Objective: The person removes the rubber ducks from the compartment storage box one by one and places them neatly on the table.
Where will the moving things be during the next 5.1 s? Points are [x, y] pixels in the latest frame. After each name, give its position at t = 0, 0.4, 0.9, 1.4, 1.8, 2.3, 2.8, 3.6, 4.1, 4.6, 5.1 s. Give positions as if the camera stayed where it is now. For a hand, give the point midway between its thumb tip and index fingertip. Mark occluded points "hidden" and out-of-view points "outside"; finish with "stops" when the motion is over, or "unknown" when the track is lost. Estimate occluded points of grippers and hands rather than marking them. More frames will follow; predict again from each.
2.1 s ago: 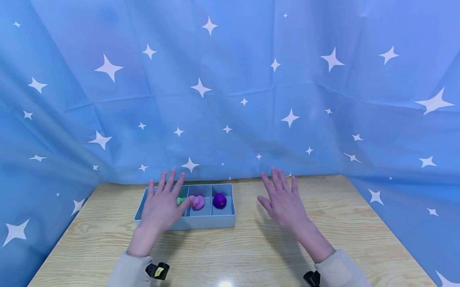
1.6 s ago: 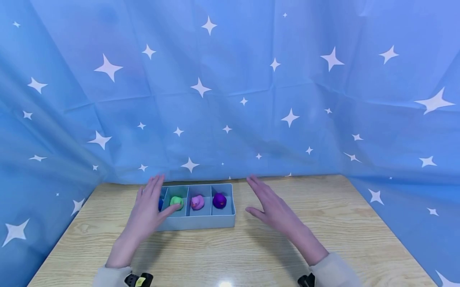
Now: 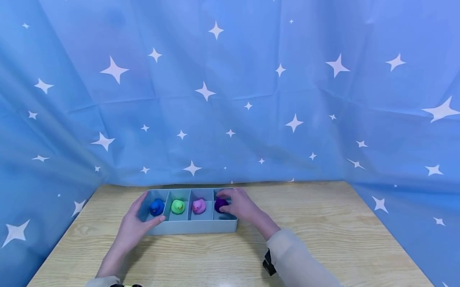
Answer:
purple rubber duck: [221, 205] [221, 206] [221, 208] [221, 208] [222, 204] [231, 190] [247, 198] [252, 209] stops
right hand: [224, 204] [223, 205] [224, 209] [223, 208] [223, 204] [234, 192] [251, 199] [256, 211] [255, 212] [241, 196] [216, 195]

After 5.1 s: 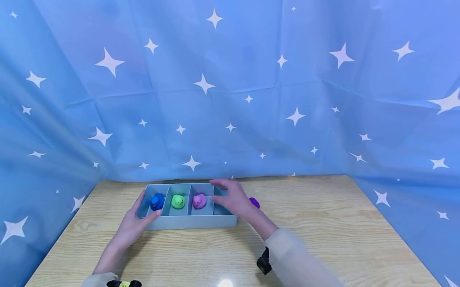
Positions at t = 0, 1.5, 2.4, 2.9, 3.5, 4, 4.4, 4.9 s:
pink rubber duck: [200, 201] [199, 199] [198, 200] [198, 202] [199, 198] [212, 193] [226, 191] [238, 191]
right hand: [216, 190] [198, 197] [199, 203] [199, 203] [200, 200] [214, 195] [229, 192] [242, 192]

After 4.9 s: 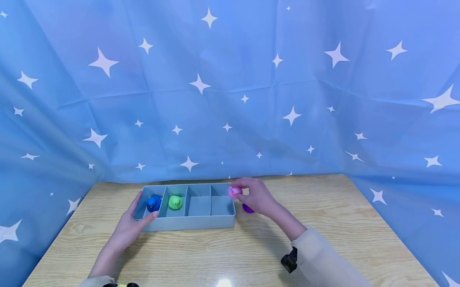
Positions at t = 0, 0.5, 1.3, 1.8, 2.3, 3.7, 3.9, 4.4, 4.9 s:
pink rubber duck: [235, 191] [252, 194] [267, 203] stops
right hand: [239, 192] [256, 195] [272, 203] [274, 206] [275, 203] [202, 190] [191, 193] [178, 199] [174, 199]

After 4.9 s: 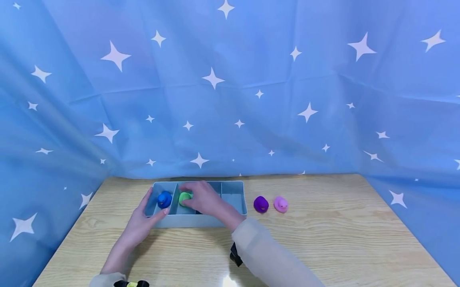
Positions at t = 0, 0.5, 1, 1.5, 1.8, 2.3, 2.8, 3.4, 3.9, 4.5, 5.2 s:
green rubber duck: [185, 199] [185, 198] [184, 198] [184, 200] [183, 201] [183, 201] [182, 195] [186, 193] [201, 192] [221, 193] [241, 195]
right hand: [185, 196] [183, 197] [185, 198] [188, 199] [188, 199] [186, 201] [184, 195] [189, 193] [204, 192] [225, 194] [247, 197]

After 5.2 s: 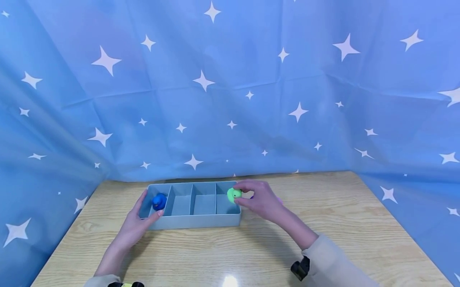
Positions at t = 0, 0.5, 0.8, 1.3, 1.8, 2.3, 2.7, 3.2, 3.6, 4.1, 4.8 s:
green rubber duck: [234, 195] [247, 193] [256, 193] [268, 195] [277, 196] [286, 196] [292, 197] [296, 200] stops
right hand: [239, 196] [253, 194] [261, 194] [273, 195] [282, 197] [292, 197] [297, 198] [301, 200] stops

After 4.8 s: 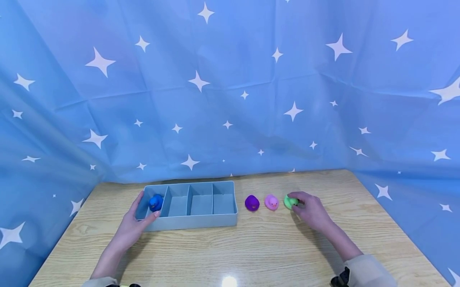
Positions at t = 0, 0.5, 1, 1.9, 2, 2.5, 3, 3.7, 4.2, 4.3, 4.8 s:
right hand: [297, 202] [297, 198] [298, 192] [274, 195] [271, 195] [264, 198] [257, 199] [236, 197] [215, 194] [211, 195] [200, 195]

